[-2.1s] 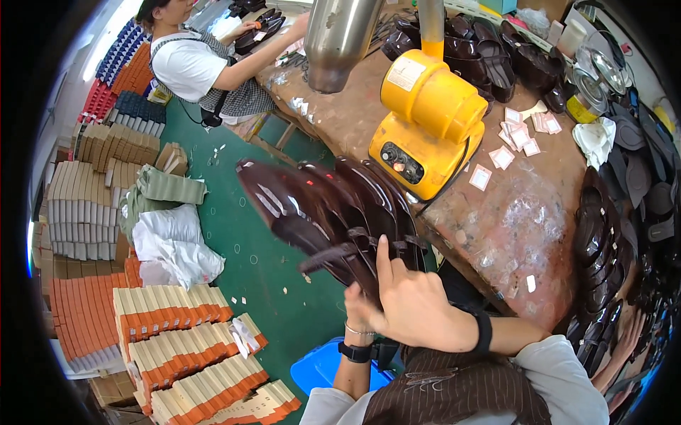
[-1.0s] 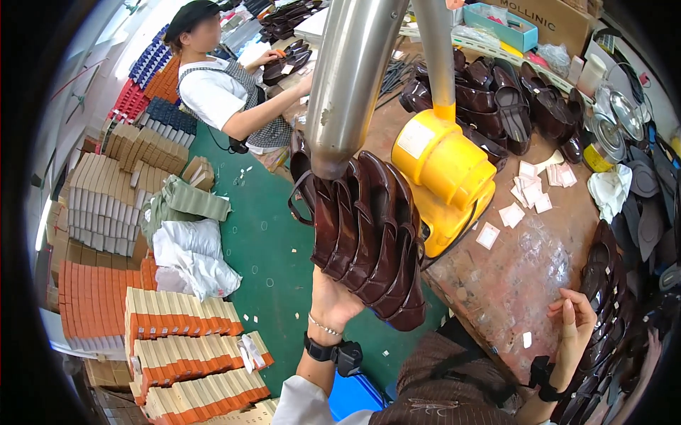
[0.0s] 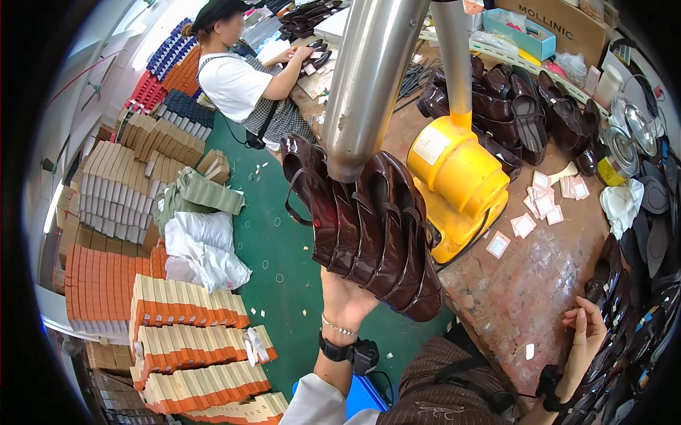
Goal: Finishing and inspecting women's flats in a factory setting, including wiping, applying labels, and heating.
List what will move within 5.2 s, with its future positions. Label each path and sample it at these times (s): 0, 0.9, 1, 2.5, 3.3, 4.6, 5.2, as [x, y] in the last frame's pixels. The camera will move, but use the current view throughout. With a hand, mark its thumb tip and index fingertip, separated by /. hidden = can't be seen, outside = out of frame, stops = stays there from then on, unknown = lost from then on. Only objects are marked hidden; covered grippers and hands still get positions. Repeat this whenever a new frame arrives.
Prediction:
stack of glossy burgundy flats: [364, 225] [328, 218] [327, 219] [434, 299] [525, 299] [525, 302] [506, 299]
white wiping cloth: [623, 205] [623, 205] [623, 205] [630, 210] [660, 132] [655, 232] [544, 290]
left hand: [330, 242]/[370, 224] [297, 245]/[329, 216] [296, 246]/[328, 216] [428, 335]/[420, 293] [505, 338]/[509, 297] [500, 335]/[491, 282] [493, 334]/[480, 286]
right hand: [582, 308]/[578, 300] [576, 309]/[573, 300] [576, 308]/[573, 300] [639, 200]/[643, 203] [661, 140]/[657, 119] [664, 199]/[663, 171] [551, 287]/[554, 277]

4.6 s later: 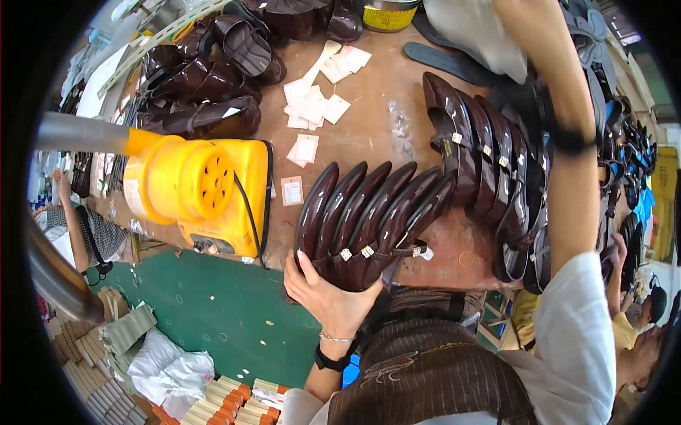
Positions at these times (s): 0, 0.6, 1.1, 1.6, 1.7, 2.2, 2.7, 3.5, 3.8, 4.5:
stack of glossy burgundy flats: [364, 225] [340, 242] [328, 248] [337, 259] [336, 257] [345, 237] [337, 207] [355, 247] [335, 272] [301, 291]
white wiping cloth: [477, 32] [376, 192] [352, 193] [305, 219] [302, 200] [394, 181] [366, 239] [371, 309] [344, 202] [306, 248]
left hand: [373, 270]/[298, 249] [366, 272]/[291, 263] [367, 270]/[292, 265] [366, 267]/[287, 267] [368, 267]/[285, 260] [361, 269]/[296, 243] [326, 265]/[264, 220] [378, 333]/[327, 275] [363, 324]/[332, 298] [330, 316]/[313, 291]
right hand: outside [384, 187]/[379, 174] [360, 224]/[347, 195] [343, 234]/[314, 224] [332, 221]/[312, 208] [409, 232]/[391, 215] [397, 264]/[383, 246] [401, 343]/[400, 336] [386, 229]/[374, 188] [337, 277]/[314, 238]

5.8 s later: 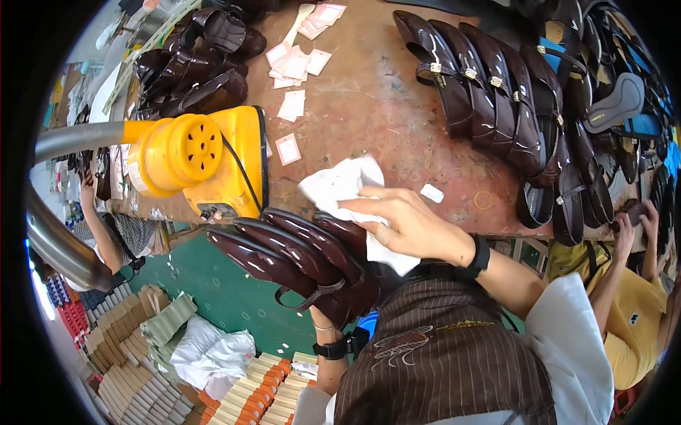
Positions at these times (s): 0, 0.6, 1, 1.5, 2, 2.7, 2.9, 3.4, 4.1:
stack of glossy burgundy flats: [306, 260] [303, 263] [313, 261] [315, 251] [329, 245] [312, 112] [292, 74] hidden [202, 23]
white wiping cloth: [349, 197] [359, 210] [422, 248] [284, 227] [384, 234] [383, 290] [460, 158] [417, 187] [432, 184]
left hand: [327, 281]/[324, 263] [331, 290]/[325, 274] [334, 289]/[327, 274] [343, 269]/[340, 253] [331, 288]/[327, 271] [299, 157]/[290, 131] [260, 113]/[247, 86] [137, 1]/[130, 11] [318, 18]/[306, 21]
right hand: [372, 222]/[356, 208] [363, 208]/[351, 192] [408, 248]/[399, 242] [319, 256]/[301, 249] [405, 251]/[389, 250] [426, 288]/[395, 296] [452, 191]/[456, 170] [426, 195]/[417, 167] [452, 120]/[481, 60]

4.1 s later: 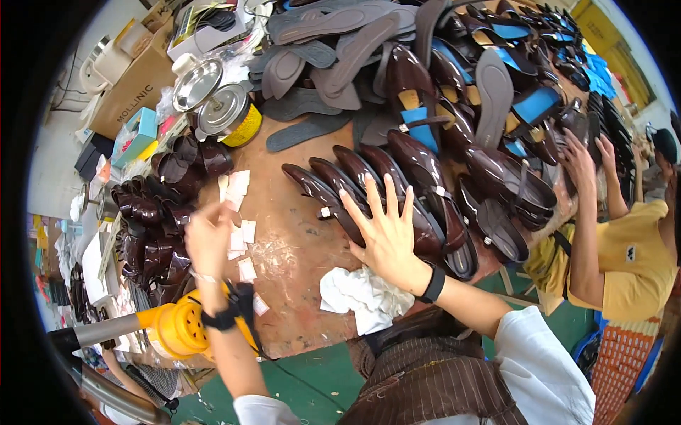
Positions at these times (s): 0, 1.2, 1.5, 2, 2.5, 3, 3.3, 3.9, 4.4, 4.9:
stack of glossy burgundy flats: [383, 202] [284, 316] [284, 331] [285, 324] [283, 324] [301, 313] [306, 376] [263, 422] [238, 413] [250, 420]
left hand: [233, 204]/[227, 204] [304, 335]/[314, 303] [310, 351]/[318, 322] [326, 356]/[330, 329] [304, 367]/[295, 323] outside/[268, 377] outside/[308, 400] outside unknown
right hand: [358, 241]/[354, 187] [396, 311]/[388, 266] [467, 203]/[468, 198] [479, 245]/[475, 213] [400, 325]/[394, 247] [364, 340]/[335, 305] [340, 367]/[317, 359] [235, 385]/[240, 394] [210, 377]/[215, 386] [213, 384]/[221, 389]

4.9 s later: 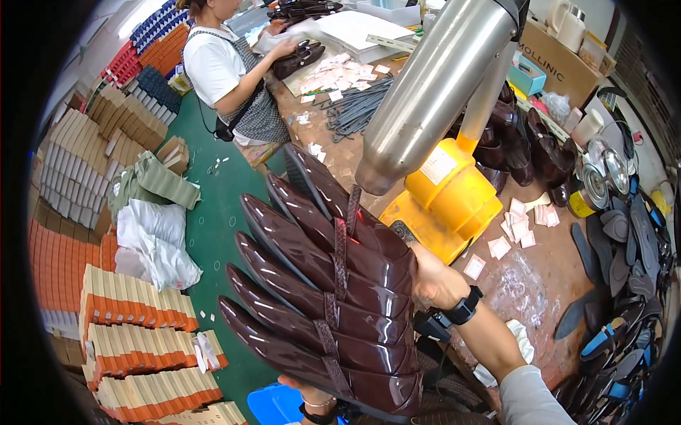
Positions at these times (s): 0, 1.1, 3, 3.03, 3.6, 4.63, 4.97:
stack of glossy burgundy flats: [332, 289] [335, 234] [333, 293] [340, 293] [361, 269] [315, 240] [302, 237]
right hand: [388, 236]/[368, 242] [397, 184]/[372, 185] [352, 391]/[375, 327] [364, 395]/[380, 334] [552, 334]/[547, 324] [568, 335]/[566, 325] [566, 336]/[564, 326]

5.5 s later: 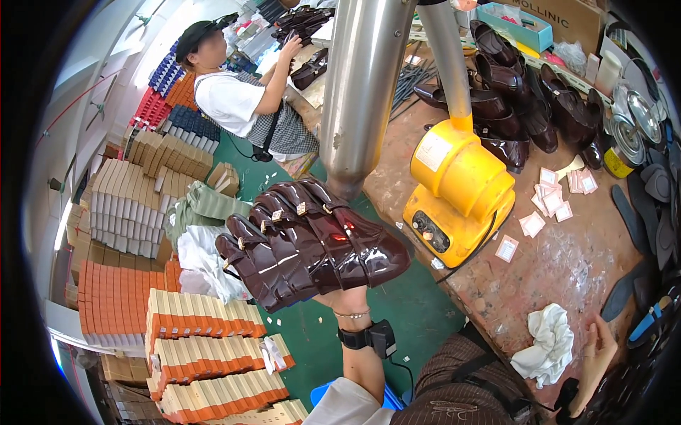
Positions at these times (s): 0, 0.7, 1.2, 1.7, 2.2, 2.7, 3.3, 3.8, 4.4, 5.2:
white wiping cloth: [545, 344] [562, 342] [623, 347] [605, 331] [588, 318] [537, 334] [579, 343] [551, 357] [644, 351] [577, 309]
stack of glossy burgundy flats: [309, 244] [339, 334] [552, 321] [555, 326] [541, 325] [571, 329] [546, 326] [561, 327] [554, 298] [476, 306]
left hand: [295, 265]/[304, 231] [386, 349]/[410, 318] [524, 345]/[538, 285] [528, 352]/[545, 290] [532, 352]/[541, 288] [512, 283]/[524, 289] [509, 340]/[531, 280] [530, 342]/[551, 302] [508, 337]/[517, 297] [458, 367]/[464, 339]
right hand: [594, 327]/[594, 317] [565, 348]/[576, 328] [622, 357]/[642, 338] [598, 329]/[613, 317] [563, 324]/[575, 298] [496, 347]/[497, 328] [575, 366]/[590, 339] [536, 364]/[551, 353] unknown

